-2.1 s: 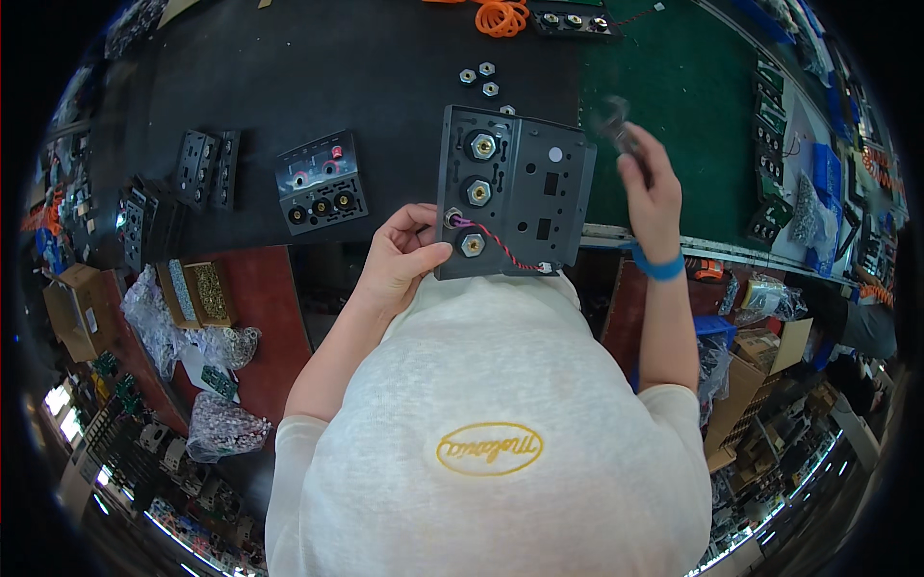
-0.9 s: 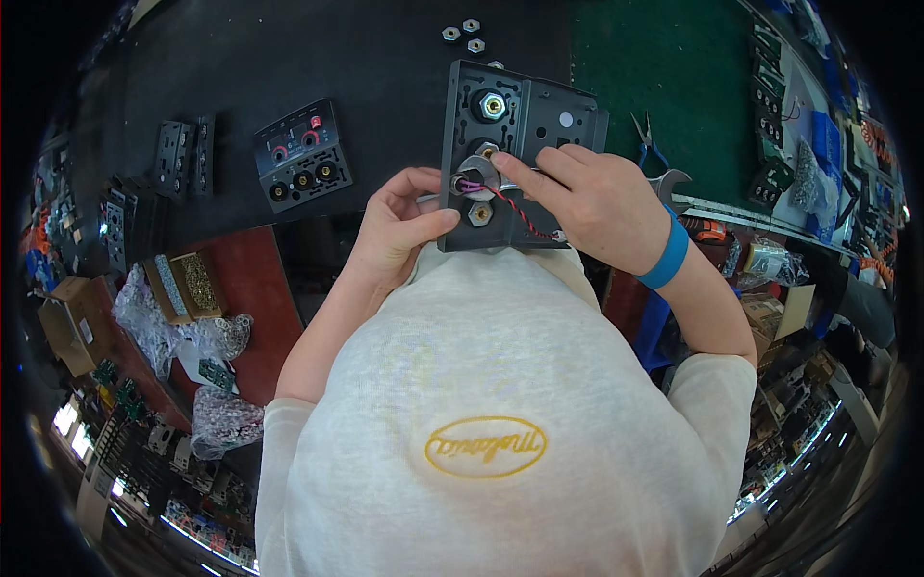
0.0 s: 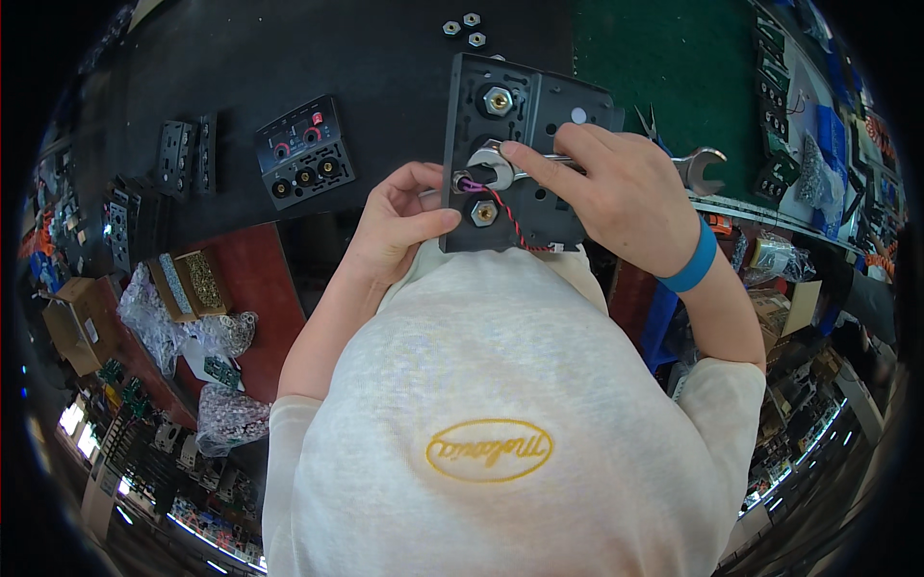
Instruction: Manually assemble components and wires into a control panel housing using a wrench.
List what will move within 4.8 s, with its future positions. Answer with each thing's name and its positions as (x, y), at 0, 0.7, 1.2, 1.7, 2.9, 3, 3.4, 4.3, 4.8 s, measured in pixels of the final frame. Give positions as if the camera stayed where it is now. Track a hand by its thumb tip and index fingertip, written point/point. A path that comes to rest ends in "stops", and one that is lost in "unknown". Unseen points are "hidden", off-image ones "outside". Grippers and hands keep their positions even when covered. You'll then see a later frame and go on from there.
dark gray control panel with red wire: (525, 156) (526, 172) (537, 180) (534, 184) (544, 176) (544, 176) (523, 134) (517, 87) (515, 84)
silver open-end wrench: (596, 169) (590, 229) (611, 205) (590, 177) (594, 201) (594, 204) (642, 144) (611, 165) (610, 166)
left hand: (455, 218)/(443, 185) (471, 238)/(460, 207) (474, 247)/(462, 213) (475, 254)/(463, 220) (482, 240)/(468, 209) (483, 238)/(469, 208) (466, 212)/(450, 178) (461, 175)/(403, 83) (461, 187)/(413, 91)
right hand: (573, 180)/(517, 147) (560, 237)/(525, 188) (578, 220)/(540, 187) (565, 201)/(517, 182) (578, 212)/(529, 175) (576, 216)/(531, 176) (606, 171)/(596, 125) (601, 135)/(586, 110) (606, 136)/(585, 106)

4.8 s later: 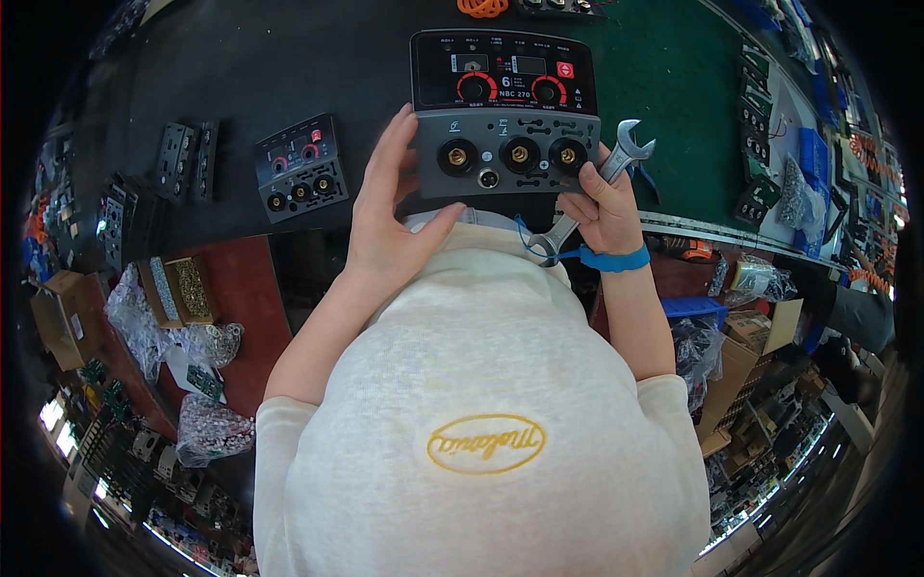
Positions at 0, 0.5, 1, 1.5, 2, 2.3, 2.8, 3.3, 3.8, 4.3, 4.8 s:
dark gray control panel with red wire: (507, 114) (502, 103) (493, 103) (520, 152) (517, 161) (525, 180) (525, 187) (517, 176) (530, 202) (531, 212) (532, 216)
silver open-end wrench: (592, 192) (588, 186) (587, 177) (589, 165) (576, 201) (577, 204) (572, 215) (580, 211) (577, 215) (578, 232) (577, 236)
left hand: (452, 208)/(413, 115) (442, 180)/(394, 99) (449, 176)/(463, 150) (446, 190)/(446, 166) (442, 199)/(447, 182) (449, 216)/(453, 194) (454, 228)/(456, 207) (450, 225)/(452, 206) (461, 250)/(464, 201) (465, 263)/(471, 204) (467, 266)/(474, 210)
right hand: (589, 164)/(570, 136) (584, 155)/(567, 132) (571, 141)/(556, 131) (545, 162)/(564, 129) (535, 204)/(538, 169) (529, 212)/(538, 191) (528, 220)/(534, 211) (538, 220)/(543, 208) (539, 232)/(507, 200) (550, 246)/(508, 210) (546, 249)/(514, 218)

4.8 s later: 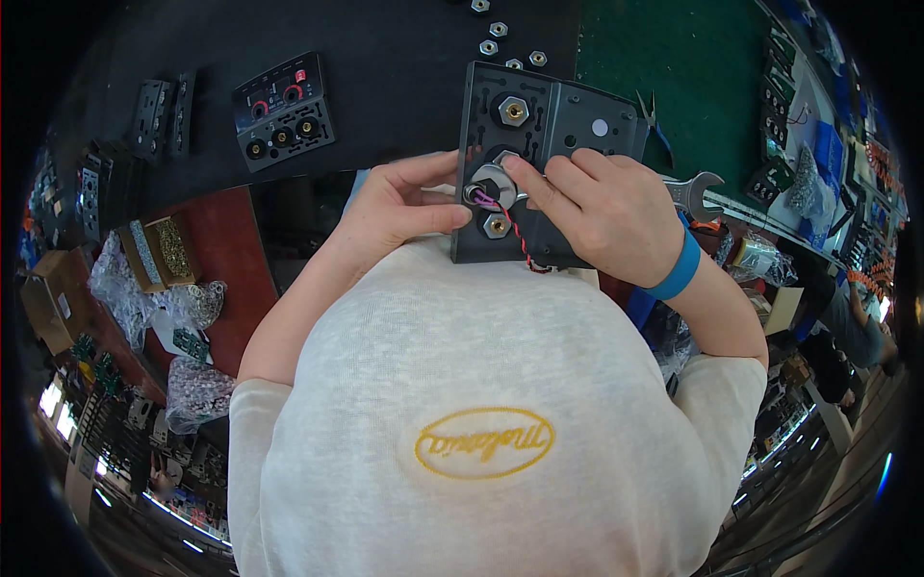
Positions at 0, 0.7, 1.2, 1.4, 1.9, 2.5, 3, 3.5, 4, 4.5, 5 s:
dark gray control panel with red wire: (546, 164) (568, 85) (524, 78) (514, 48) (508, 59) (488, 46) outside outside outside outside outside
silver open-end wrench: (598, 192) (703, 155) (720, 50) (699, 94) (699, 115) (676, 105) (618, 100) (596, 92) stops
blue-handled needle-nose pliers: (654, 125) (654, 125) (654, 125) (654, 125) (654, 125) (654, 125) (654, 125) (654, 125) (652, 127) (636, 124) (570, 82)
left hand: (467, 217)/(476, 153) (472, 162)/(482, 83) (444, 147)/(481, 101) (430, 129)/(437, 68) (412, 85)/(439, 65) (381, 41)/(442, 51) (324, 6)/(391, 7) (285, 4)/outside outside outside outside
right hand: (560, 203)/(525, 165) (580, 141)/(573, 92) (621, 73)/(577, 70) (613, 105)/(585, 78) (608, 119)/(583, 84) (587, 105)/(560, 70) (588, 82)/(595, 73) (595, 97)/(617, 73) (628, 132)/(666, 126) (606, 148)/(614, 92) (533, 128)/(540, 61)

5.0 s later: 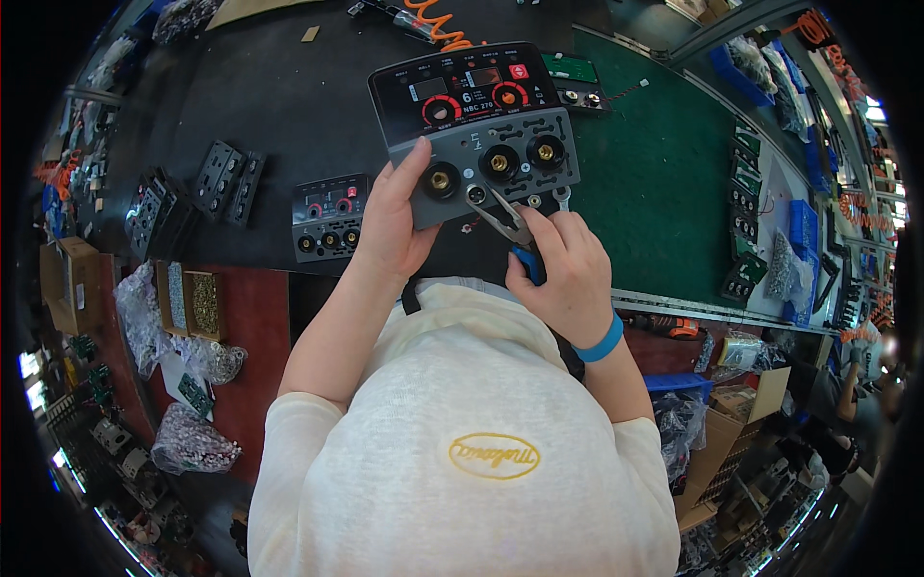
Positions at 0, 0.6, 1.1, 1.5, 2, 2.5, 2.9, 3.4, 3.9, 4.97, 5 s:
dark gray control panel with red wire: (475, 131) (483, 133) (471, 119) (470, 107) (466, 107) (461, 106) (455, 102) (451, 110) (459, 104) (501, 156) (502, 156)
blue-handled needle-nose pliers: (520, 235) (519, 235) (521, 235) (539, 224) (548, 225) (532, 229) (522, 227) (507, 235) (498, 246) (601, 239) (601, 238)
left hand: (417, 140)/(442, 137) (422, 145)/(450, 141) (404, 139)/(439, 131) (391, 139)/(427, 126) unknown
right hand: (521, 259)/(526, 213) (507, 257)/(530, 245) (496, 257)/(523, 248) (494, 248)/(521, 238) (493, 251)/(521, 240) (481, 254)/(510, 247) (477, 254)/(506, 248) (470, 255)/(499, 253) (467, 265)/(497, 251) (590, 245)/(607, 242) (590, 245)/(607, 241)

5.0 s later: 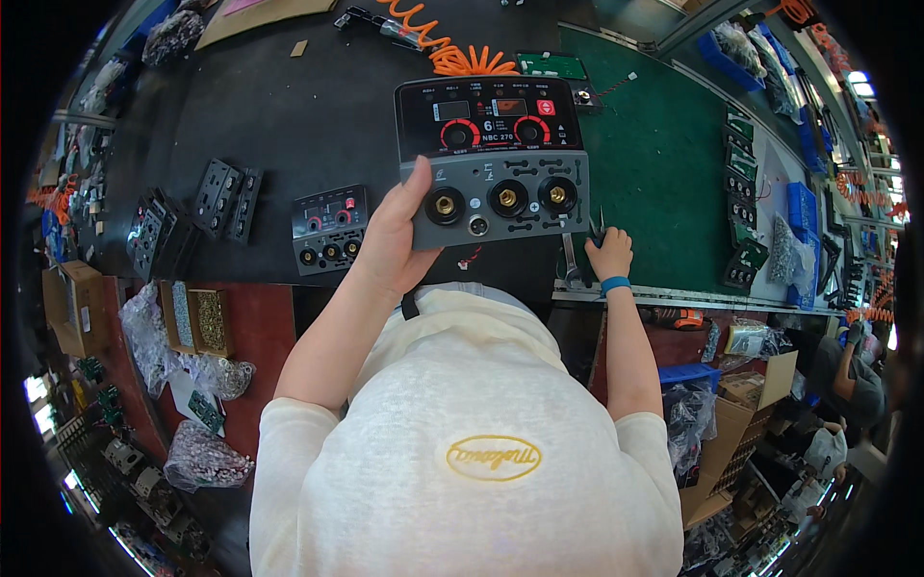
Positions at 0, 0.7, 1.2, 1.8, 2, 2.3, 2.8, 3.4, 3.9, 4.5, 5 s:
dark gray control panel with red wire: (494, 160) (499, 181) (488, 189) (482, 195) (481, 204) (479, 206) (475, 204) (480, 204) (461, 178) (514, 204) (525, 207)
blue-handled needle-nose pliers: (599, 235) (568, 285) (523, 280) (503, 278) (499, 284) (499, 287) (498, 284) (500, 287) (541, 269) (586, 252) (611, 243)
left hand: (414, 158)/(457, 160) (441, 174)/(474, 179) (433, 185)/(467, 191) (433, 196)/(461, 203) (434, 205)/(458, 207) (430, 213)/(453, 212) (424, 212)/(452, 209) (435, 214)/(461, 215) (410, 179)/(433, 179) (455, 187)/(485, 200) (472, 203)/(480, 196)
right hand: (590, 242)/(606, 237) (563, 296)/(572, 251) (525, 297)/(527, 258) (502, 295)/(515, 258) (493, 297)/(509, 275) (494, 301)/(508, 288) (496, 296)/(511, 286) (499, 303)/(512, 298) (527, 281)/(544, 276) (605, 225)/(606, 213) (588, 250)/(573, 230)

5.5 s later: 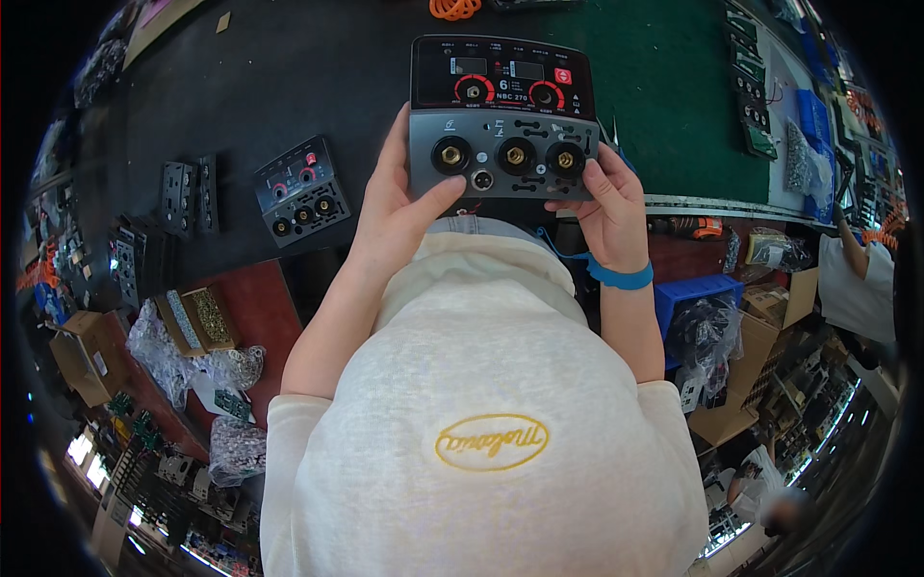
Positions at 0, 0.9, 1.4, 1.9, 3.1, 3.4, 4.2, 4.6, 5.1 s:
dark gray control panel with red wire: (504, 118) (404, 138) (331, 164) (313, 169) (374, 161) (375, 170) (416, 231) stops
silver open-end wrench: (563, 142) (563, 142) (563, 142) (563, 142) (563, 142) (568, 142) (396, 264) (388, 263) (410, 259)
left hand: (464, 183)/(413, 108) (367, 212)/(337, 153) (313, 236)/(277, 178) (292, 239)/(265, 181) (314, 221)/(315, 196) (317, 228)/(324, 206) (345, 288)/(351, 255) (346, 291)/(352, 254) (342, 279)/(349, 245)
right hand: (593, 162)/(570, 139) (490, 145)/(471, 130) (416, 164)/(400, 156) (392, 183)/(386, 158) (567, 136)/(585, 130) (569, 134)/(583, 130) (427, 269)/(381, 238) (421, 266)/(367, 236) (423, 263)/(378, 227)

